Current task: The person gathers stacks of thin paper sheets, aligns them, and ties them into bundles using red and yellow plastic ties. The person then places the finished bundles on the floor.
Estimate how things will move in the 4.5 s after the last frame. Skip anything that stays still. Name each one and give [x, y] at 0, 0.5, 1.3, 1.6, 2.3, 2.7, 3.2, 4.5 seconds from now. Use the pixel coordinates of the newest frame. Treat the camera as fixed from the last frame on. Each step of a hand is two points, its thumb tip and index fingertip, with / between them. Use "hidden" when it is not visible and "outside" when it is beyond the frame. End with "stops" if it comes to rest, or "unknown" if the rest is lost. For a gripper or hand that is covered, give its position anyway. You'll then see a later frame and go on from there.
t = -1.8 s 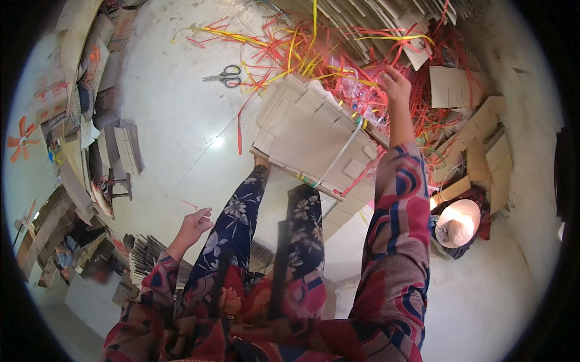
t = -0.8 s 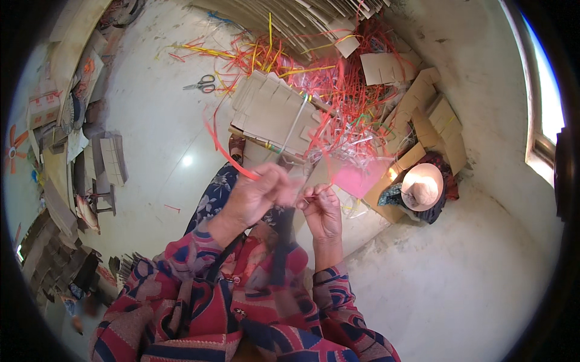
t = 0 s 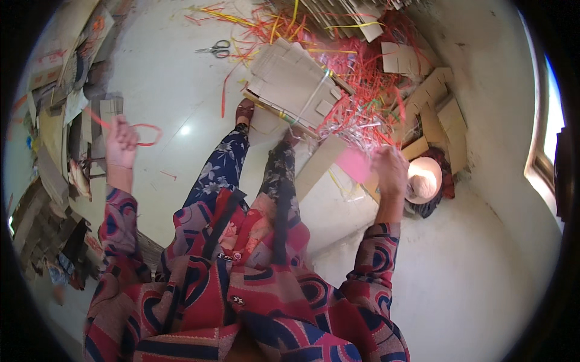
red plastic tie: [154, 136] [296, 93] [267, 145] [261, 140] [244, 146] [225, 139] [210, 132] [164, 169]
left hand: [112, 119]/[123, 122] [303, 131]/[307, 135] [226, 134]/[223, 144] [192, 125]/[191, 134] [159, 129]/[158, 136] [156, 123]/[159, 123] [139, 118]/[142, 113] [152, 157]/[159, 153]
right hand: [395, 147]/[383, 151] [305, 143]/[293, 148] [390, 155]/[383, 155] [407, 160]/[403, 157] [392, 155]/[385, 151] [391, 156]/[384, 151] [380, 147]/[372, 144] [304, 118]/[300, 119]

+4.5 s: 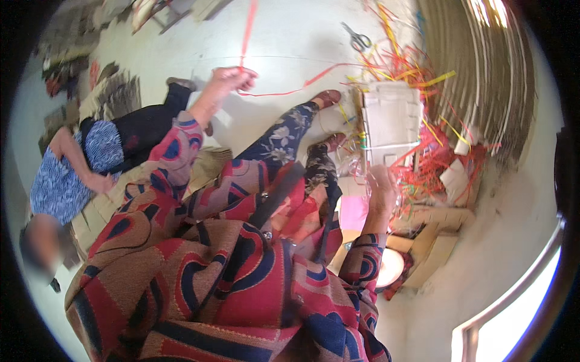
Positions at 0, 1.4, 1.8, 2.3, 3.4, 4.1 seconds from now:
red plastic tie: [249, 92] [284, 2] outside [292, 3] [323, 130] [268, 224]
red plastic tie: hidden [318, 132] [330, 101] [341, 99] [262, 168] [251, 255]
left hand: [250, 71]/[258, 74] [282, 21]/[282, 24] outside/[291, 2] [289, 5]/[288, 7] [309, 122]/[304, 121] [263, 224]/[261, 218]
right hand: [388, 171]/[383, 167] [350, 147]/[348, 147] [353, 123]/[346, 127] [366, 119]/[360, 119] [265, 163]/[263, 150] [259, 257]/[267, 249]

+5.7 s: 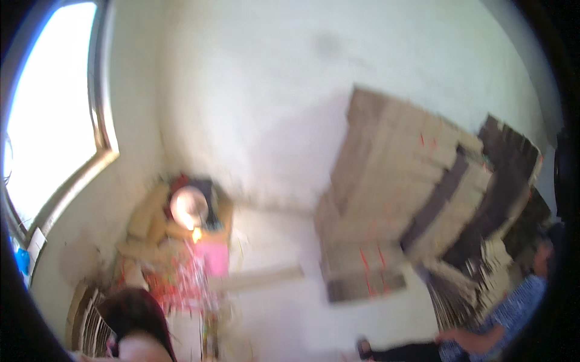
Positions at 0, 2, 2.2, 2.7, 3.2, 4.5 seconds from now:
red plastic tie: hidden outside outside [410, 303] outside [241, 343]
red plastic tie: hidden outside outside [415, 310] outside [366, 344]
right hand: outside outside outside [408, 300]/[404, 298] outside [359, 339]/[349, 344]

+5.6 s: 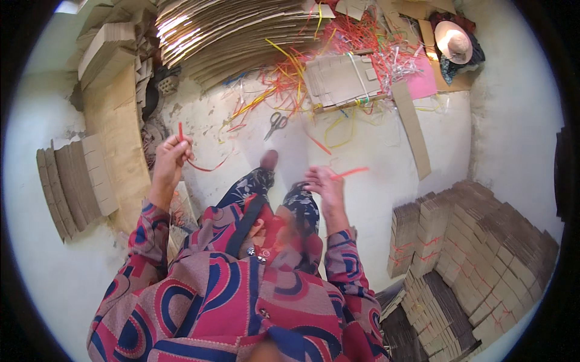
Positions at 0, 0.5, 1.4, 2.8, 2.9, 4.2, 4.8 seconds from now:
red plastic tie: [190, 163] [249, 171] [349, 186] [362, 144] [366, 145] hidden hidden
red plastic tie: [340, 176] [252, 174] [348, 191] [355, 145] [358, 147] hidden hidden
left hand: [186, 141]/[190, 140] [247, 188]/[258, 173] [350, 205]/[343, 207] [394, 130]/[392, 133] [398, 132]/[397, 134] [371, 98]/[363, 101] [336, 102]/[314, 112]
right hand: [321, 166]/[311, 170] [238, 187]/[237, 187] [322, 200]/[333, 173] [331, 153]/[336, 154] [332, 154]/[338, 157] [273, 74]/[277, 73] [250, 72]/[250, 74]

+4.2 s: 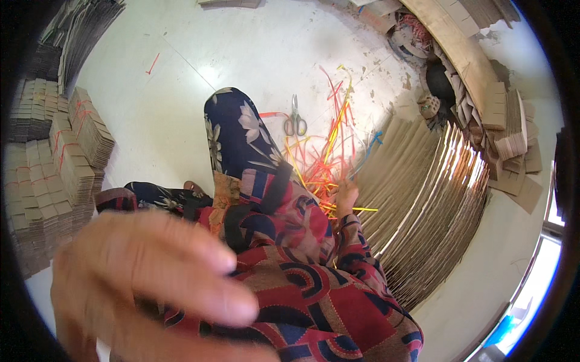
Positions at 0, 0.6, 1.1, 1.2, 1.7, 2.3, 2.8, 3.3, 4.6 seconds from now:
yellow plastic tie: hidden hidden hidden hidden [326, 182] [396, 130] [242, 129] [224, 122] [246, 121]
left hand: [174, 348]/[179, 336] [232, 276]/[270, 197] [208, 174]/[210, 152] [207, 175]/[208, 153] [198, 180]/[197, 162] [236, 154]/[245, 142] [166, 88]/[188, 86] [133, 81]/[146, 70] [202, 47]/[211, 46]
right hand: [340, 181]/[336, 184] [366, 166]/[364, 164] [309, 210]/[308, 206] [309, 205]/[309, 200] [314, 190]/[316, 189] [398, 136]/[391, 138] [291, 140]/[285, 128] [375, 153]/[373, 146] [326, 291]/[328, 291]

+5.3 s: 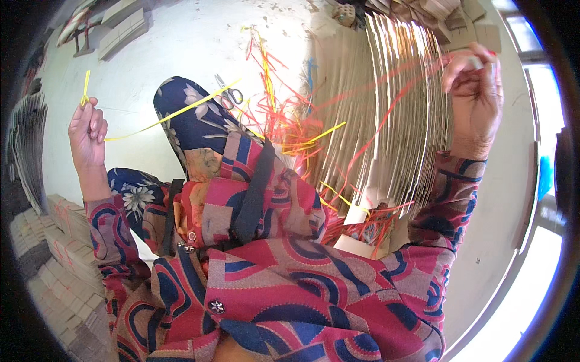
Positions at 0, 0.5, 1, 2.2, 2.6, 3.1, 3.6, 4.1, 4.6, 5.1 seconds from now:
yellow plastic tie: [156, 124] [171, 43] [54, 185] [70, 236] [71, 228] [103, 201] [93, 181] [126, 162] [105, 138] [102, 142]
long red plastic tie: [408, 86] outside [76, 139] [76, 203] [122, 200] [191, 136] [311, 51] [142, 136] [118, 111] [108, 142]
left hand: [90, 102]/[97, 97] [155, 59]/[174, 55] [30, 221]/[32, 212] [75, 234]/[76, 229] [77, 228]/[82, 229] [63, 207]/[64, 199] [80, 173]/[82, 168] [115, 148]/[120, 142] [105, 141]/[107, 135] [99, 150]/[100, 140]

